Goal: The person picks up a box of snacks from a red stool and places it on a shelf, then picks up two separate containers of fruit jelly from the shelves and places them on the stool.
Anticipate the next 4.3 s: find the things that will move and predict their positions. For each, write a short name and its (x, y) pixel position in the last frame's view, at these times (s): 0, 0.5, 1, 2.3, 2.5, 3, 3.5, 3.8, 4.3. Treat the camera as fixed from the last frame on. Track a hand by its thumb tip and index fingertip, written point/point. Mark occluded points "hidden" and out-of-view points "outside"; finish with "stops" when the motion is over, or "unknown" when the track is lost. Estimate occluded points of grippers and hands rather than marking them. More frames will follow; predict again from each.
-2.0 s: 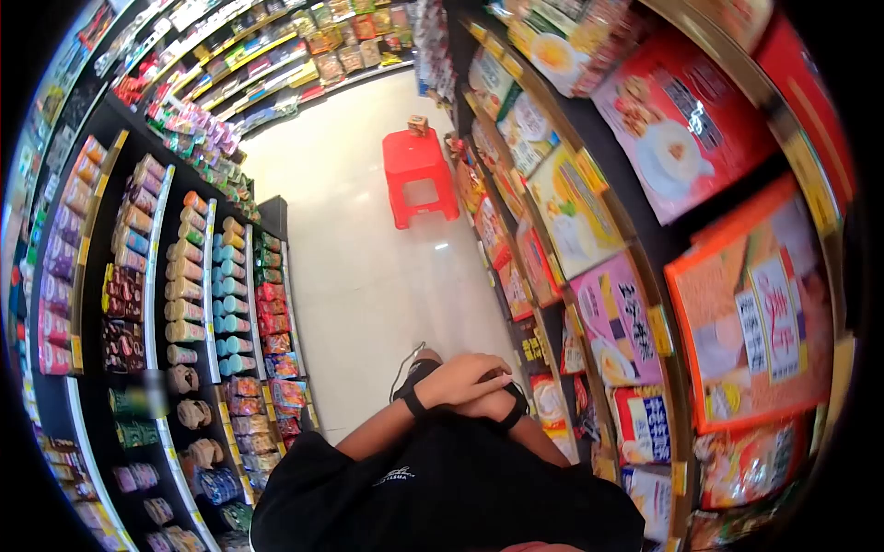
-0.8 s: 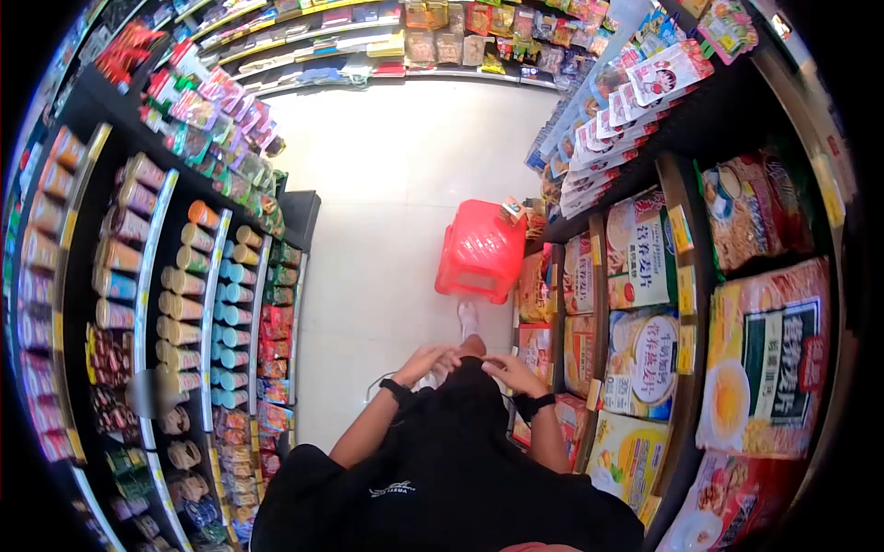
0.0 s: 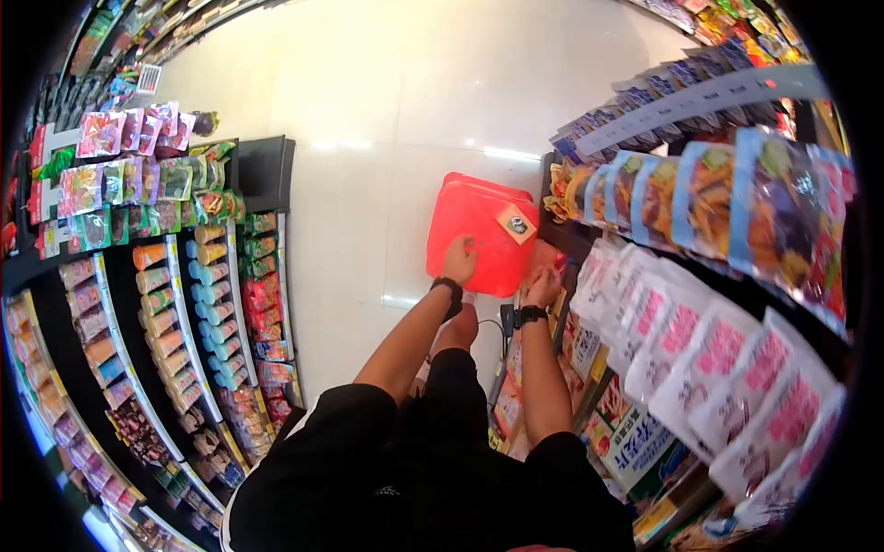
orange Q-Ti snack cake box: (517, 224) (506, 231) (410, 306) (341, 473) (331, 466) (310, 493) (288, 483) (268, 478) (240, 486)
left hand: (474, 249)/(471, 234) (485, 242)/(486, 223) (387, 343)/(402, 341) (368, 475)/(371, 468) (371, 483)/(369, 477) (318, 508)/(325, 508) (299, 507)/(307, 510) (282, 497)/(290, 500) (249, 506)/(261, 509)
right hand: (547, 267)/(549, 264) (500, 243)/(520, 221) (406, 305)/(414, 288) (320, 479)/(324, 474) (310, 472)/(317, 465) (285, 496)/(298, 500) (264, 483)/(272, 481) (245, 477)/(252, 475) (220, 488)/(227, 486)

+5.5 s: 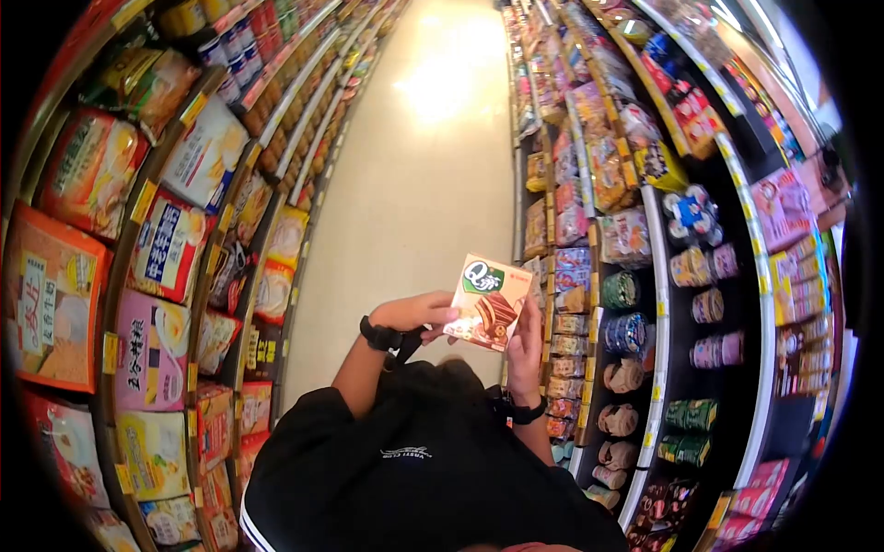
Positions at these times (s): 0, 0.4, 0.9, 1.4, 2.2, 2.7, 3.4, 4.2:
orange Q-Ti snack cake box: (488, 302) (402, 259) (354, 187) (449, 125) (409, 52) (363, 29) (396, 8) (427, 5)
left hand: (459, 310)/(465, 327) (376, 274)/(399, 291) (339, 211)/(358, 221) (431, 115)/(436, 136) (384, 49)/(378, 65) (342, 28)/(349, 45) outside/(381, 14) outside/(413, 8)
right hand: (517, 335)/(528, 290) (434, 268)/(436, 234) (385, 176)/(381, 155) (462, 123)/(443, 129) (429, 52)/(402, 55) (373, 15)/(362, 34) (405, 6)/(394, 16) (431, 4)/(427, 10)

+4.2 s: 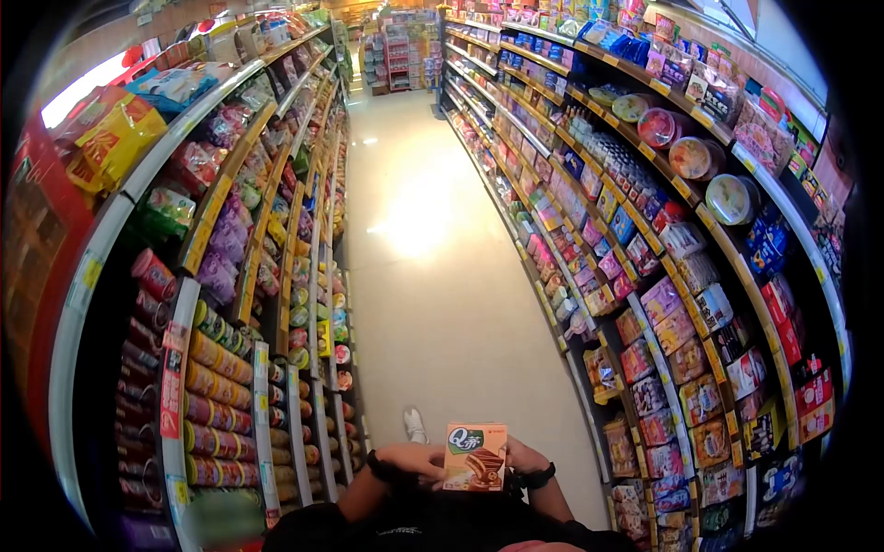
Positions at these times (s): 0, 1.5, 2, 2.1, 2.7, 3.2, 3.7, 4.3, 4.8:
orange Q-Ti snack cake box: (475, 457) (444, 159) (454, 143) (450, 140) (423, 99) (414, 103) (433, 87) (451, 82) (433, 67)
left hand: (445, 480)/(452, 482) (429, 159)/(434, 178) (440, 138)/(446, 154) (437, 136)/(442, 151) (414, 94)/(419, 103) (401, 104)/(409, 112) (420, 85)/(427, 98) (444, 84)/(449, 90) (429, 70)/(435, 76)
right hand: (486, 459)/(469, 439) (462, 163)/(455, 165) (469, 147)/(468, 146) (464, 144)/(464, 138) (429, 105)/(428, 107) (416, 106)/(412, 106) (437, 85)/(433, 85) (453, 80)/(453, 78) (436, 63)/(435, 63)

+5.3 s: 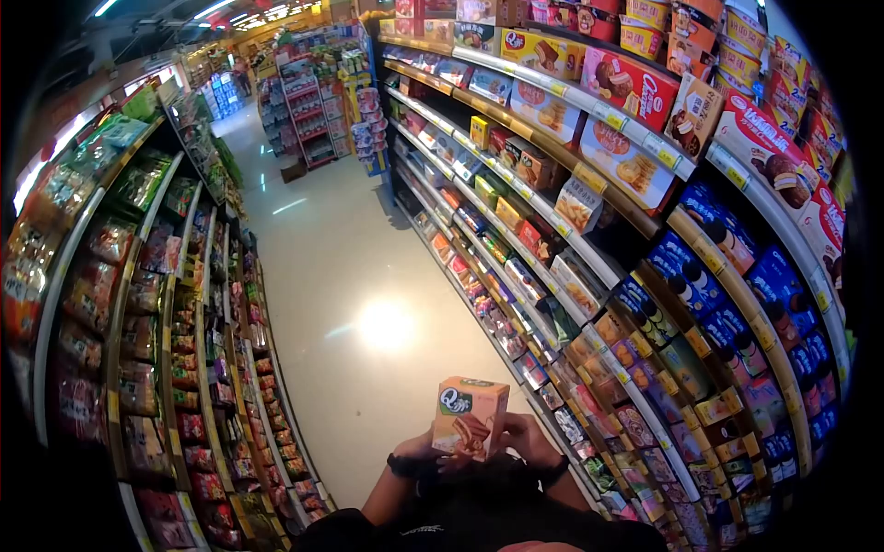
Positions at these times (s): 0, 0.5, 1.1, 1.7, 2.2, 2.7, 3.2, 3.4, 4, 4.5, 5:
orange Q-Ti snack cake box: (470, 418) (462, 296) (502, 218) (518, 162) (524, 161) (529, 165) stops
left hand: (455, 446)/(471, 444) (445, 299)/(458, 316) (482, 213)/(492, 231) (502, 167)/(509, 169) (510, 167)/(512, 167) (517, 168)/(516, 172) (521, 166)/(514, 179) (519, 168)/(516, 180) (485, 211)/(484, 224) (508, 271)/(504, 282) (576, 358)/(566, 370)
right hand: (493, 442)/(488, 441) (482, 316)/(479, 309) (501, 234)/(513, 224) (508, 178)/(538, 163) (514, 160)/(544, 157) (523, 163)/(543, 161) (524, 160)/(544, 166) (531, 164)/(551, 168) (553, 166)/(566, 179) (527, 292)/(532, 293) (548, 371)/(549, 373)

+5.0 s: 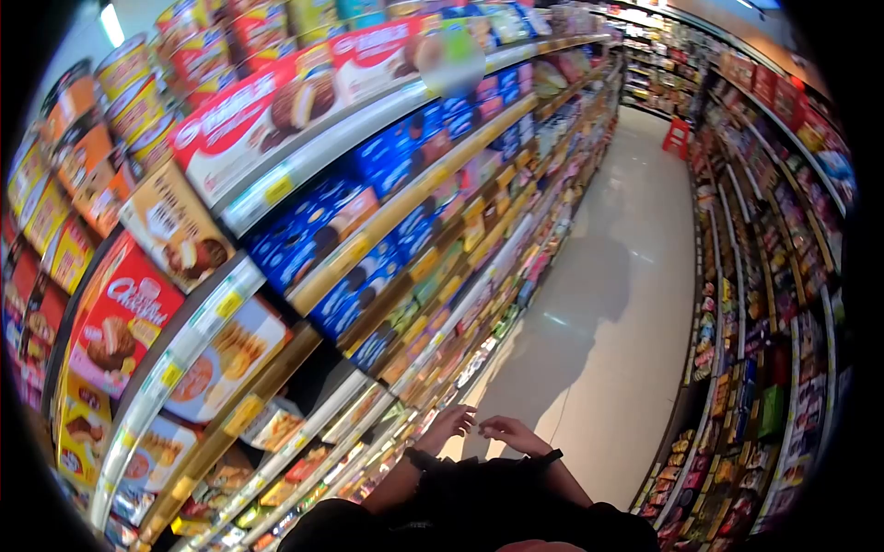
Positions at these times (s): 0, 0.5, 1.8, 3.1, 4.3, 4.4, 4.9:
left hand: (463, 407)/(474, 412) (539, 381)/(541, 389) (575, 279)/(580, 284) (563, 100)/(552, 93) (555, 90)/(548, 84) (546, 88)/(545, 82) (546, 93)/(533, 84)
right hand: (487, 431)/(482, 428) (522, 413)/(518, 424) (575, 268)/(572, 276) (595, 122)/(592, 124) (560, 87)/(558, 81) (560, 88)/(559, 83) (550, 86)/(548, 81)

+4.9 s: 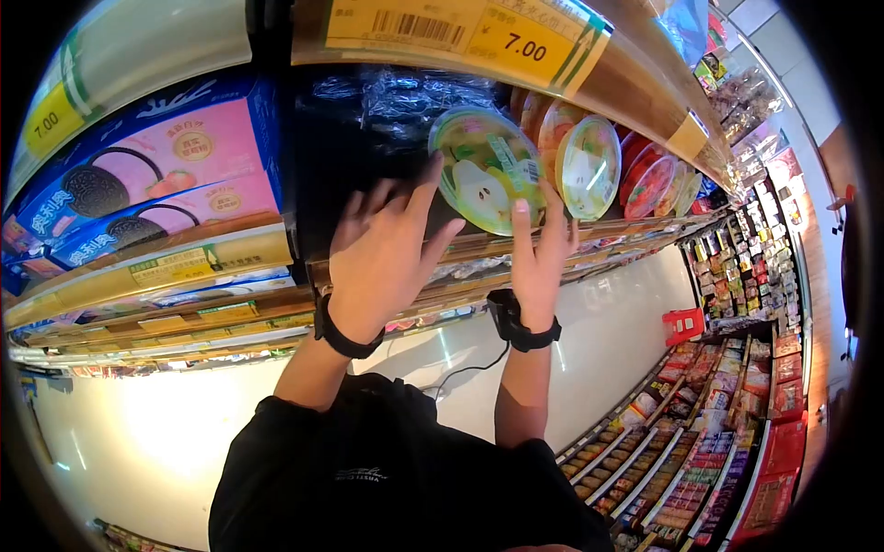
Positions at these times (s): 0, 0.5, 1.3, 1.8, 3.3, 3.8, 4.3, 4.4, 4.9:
green-lidded pear jelly bowl: (488, 171) (500, 167) (630, 360) (684, 426) (717, 465) (722, 467) (724, 467) (726, 470) (723, 482)
left hand: (454, 225)/(442, 163) (463, 237)/(455, 181) (619, 361)/(629, 283) (682, 424)/(703, 382) (717, 449)/(726, 438) (722, 455)/(727, 449) (724, 458)/(726, 456) (728, 460)/(731, 458) (727, 473)/(729, 468)
right hand: (523, 205)/(545, 184) (528, 221)/(569, 190) (652, 392)/(658, 359) (691, 453)/(705, 439) (721, 488)/(725, 471) (730, 476)/(730, 471) (729, 486)/(735, 468) (730, 490)/(734, 473) (726, 491)/(729, 485)

